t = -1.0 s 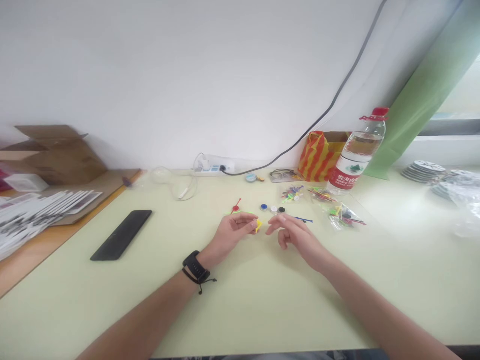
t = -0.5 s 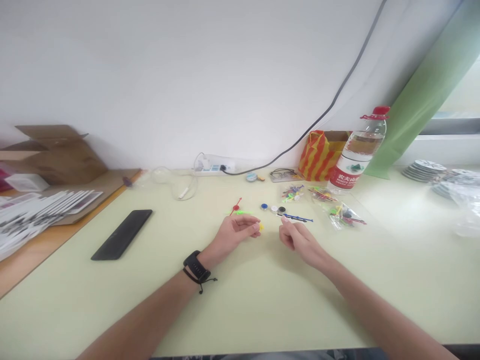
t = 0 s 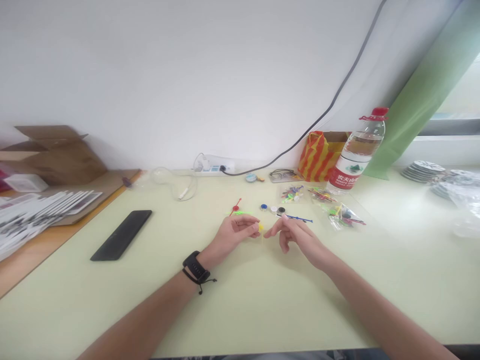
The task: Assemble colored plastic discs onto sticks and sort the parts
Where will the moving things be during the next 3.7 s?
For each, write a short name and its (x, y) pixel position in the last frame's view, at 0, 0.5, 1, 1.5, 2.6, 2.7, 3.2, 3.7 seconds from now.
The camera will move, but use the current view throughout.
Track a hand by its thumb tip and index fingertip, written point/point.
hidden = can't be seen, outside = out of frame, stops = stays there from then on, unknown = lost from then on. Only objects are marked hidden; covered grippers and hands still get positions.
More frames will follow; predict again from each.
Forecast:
yellow disc-and-stick spinner: (260, 228) (260, 228) (260, 227) (262, 229) (253, 204) (247, 204) (240, 205) (242, 208)
left hand: (260, 227)/(260, 223) (259, 226)/(260, 223) (260, 227)/(261, 223) (261, 229)/(262, 224) (229, 205)/(228, 202) (230, 206)/(231, 204) (236, 215)/(237, 208) (237, 215)/(238, 210)
right hand: (283, 216)/(273, 237) (278, 220)/(271, 231) (285, 212)/(275, 237) (268, 234)/(268, 234) (260, 210)/(260, 208) (257, 210)/(256, 206) (254, 208)/(251, 205) (246, 211)/(247, 209)

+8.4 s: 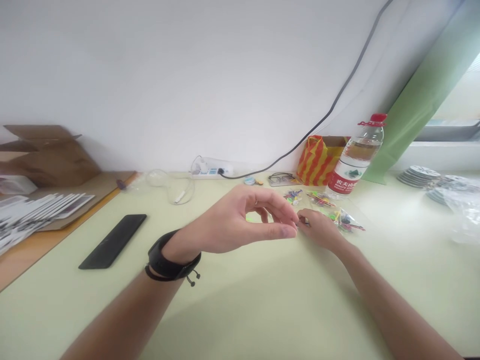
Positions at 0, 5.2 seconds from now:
right hand: (301, 223)/(301, 226) (267, 221)/(263, 218)

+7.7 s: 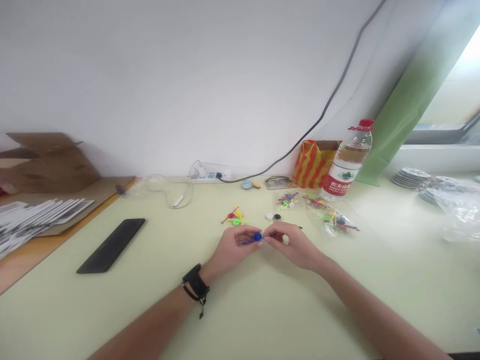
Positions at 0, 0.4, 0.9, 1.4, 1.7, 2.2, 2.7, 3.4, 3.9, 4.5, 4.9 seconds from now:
left hand: (265, 245)/(265, 235) (263, 242)/(263, 237) (261, 238)/(264, 237) (257, 232)/(259, 226) stops
right hand: (268, 239)/(265, 243) (270, 239)/(268, 240) (271, 231)/(268, 229) (273, 229)/(267, 210) (281, 216)/(282, 241) (269, 235)/(262, 221) (272, 228)/(276, 243) (271, 230)/(267, 217) (275, 226)/(268, 237) (274, 227)/(265, 228) (278, 219)/(270, 236)

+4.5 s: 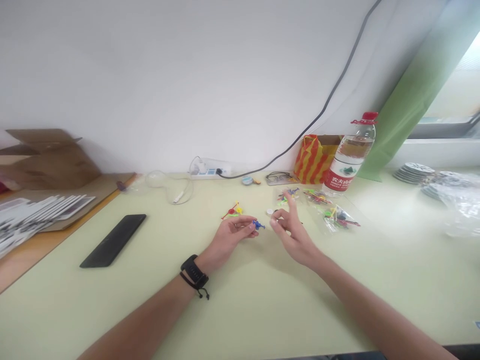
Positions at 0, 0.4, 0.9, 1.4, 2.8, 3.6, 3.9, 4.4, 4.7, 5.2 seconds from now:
right hand: (274, 222)/(265, 223) (278, 214)/(270, 232) (272, 221)/(265, 225) (282, 212)/(274, 234) (276, 214)/(267, 231) (281, 209)/(274, 234) (277, 213)/(269, 232) (278, 213)/(277, 243) (284, 208)/(272, 235) (274, 221)/(265, 212)

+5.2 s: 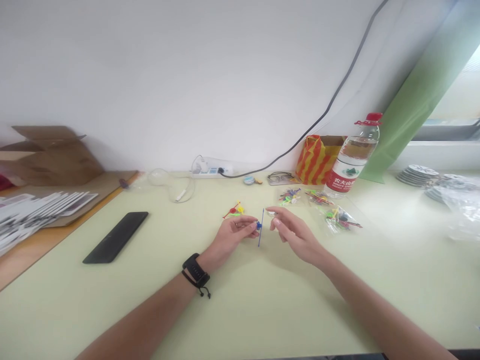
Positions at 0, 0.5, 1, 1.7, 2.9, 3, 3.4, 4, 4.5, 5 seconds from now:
white plastic disc: (271, 211) (271, 211) (271, 211) (271, 211) (271, 211) (271, 211) (271, 211) (270, 230) (265, 245) (262, 231)
white plastic stick: hidden hidden hidden hidden (285, 215) (284, 215) (284, 214) (285, 228) (282, 239) (266, 229)
left hand: (259, 226)/(260, 222) (259, 225)/(259, 222) (258, 226)/(258, 220) (257, 236)/(263, 229) (261, 242)/(268, 237) (262, 244)/(272, 233) (265, 246)/(270, 232) (263, 242)/(267, 228) (269, 250)/(269, 246) (267, 236)/(267, 230)
right hand: (276, 221)/(266, 211) (283, 211)/(272, 234) (273, 223)/(271, 227) (272, 231)/(270, 223) (289, 217)/(284, 214) (287, 217)/(282, 216) (287, 218)/(281, 218) (291, 229)/(286, 232) (285, 238)/(283, 244) (272, 227)/(272, 230)

